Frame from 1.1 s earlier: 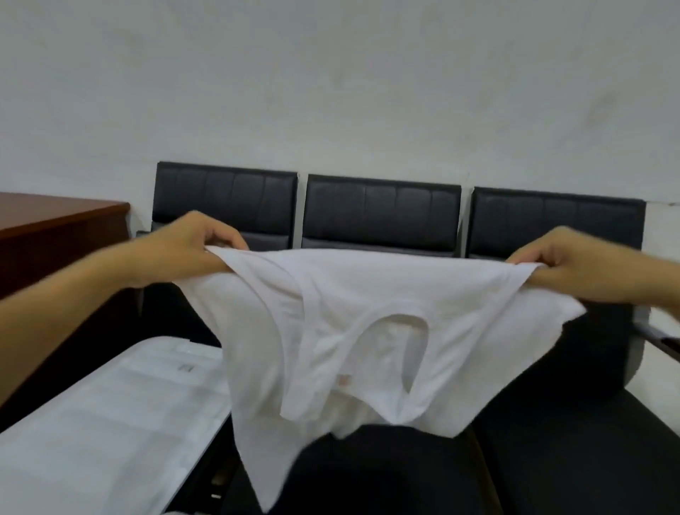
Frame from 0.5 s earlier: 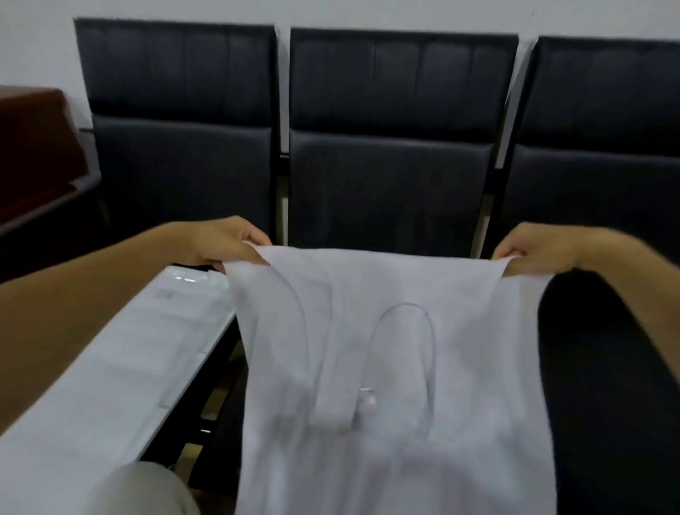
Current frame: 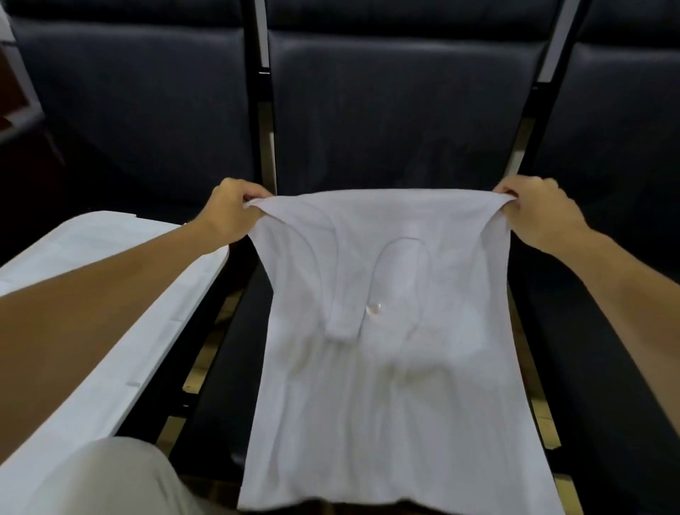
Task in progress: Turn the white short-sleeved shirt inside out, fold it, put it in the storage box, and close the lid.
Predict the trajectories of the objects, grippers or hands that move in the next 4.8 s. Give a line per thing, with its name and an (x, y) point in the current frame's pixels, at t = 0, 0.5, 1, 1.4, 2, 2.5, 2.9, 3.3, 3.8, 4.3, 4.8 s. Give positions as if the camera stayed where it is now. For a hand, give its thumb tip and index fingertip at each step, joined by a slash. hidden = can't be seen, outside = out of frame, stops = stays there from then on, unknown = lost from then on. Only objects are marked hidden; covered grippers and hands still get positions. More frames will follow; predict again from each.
white shirt: (388, 350) (385, 370) (448, 378) (439, 365) (325, 342) outside outside outside outside outside hidden
white plastic box lid: (96, 366) (96, 366) (96, 366) (96, 366) (96, 366) (96, 366) (96, 366) (55, 352) outside hidden outside
left hand: (267, 207)/(276, 204) (283, 498)/(307, 439) (334, 422)/(348, 375) (447, 283)/(435, 239) (283, 327)/(288, 298) unknown
right hand: (508, 199)/(495, 201) (503, 414)/(468, 380) (343, 372)/(335, 393) (510, 377)/(511, 377) (373, 336)/(386, 343) outside outside outside outside unknown

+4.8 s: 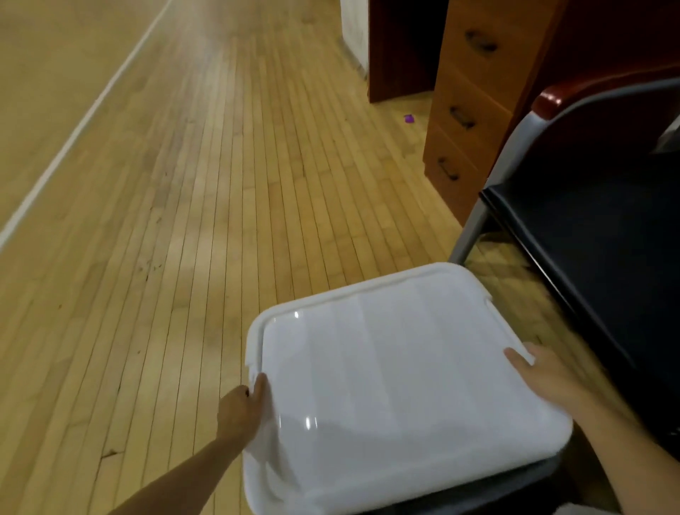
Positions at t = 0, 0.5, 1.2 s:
white plastic box lid: (398, 388) (402, 399) (406, 407)
left hand: (264, 373)/(261, 408) (269, 408)/(266, 445) (280, 395)/(266, 422)
right hand: (506, 346)/(507, 345) (497, 375)/(508, 379) (484, 362)/(503, 363)

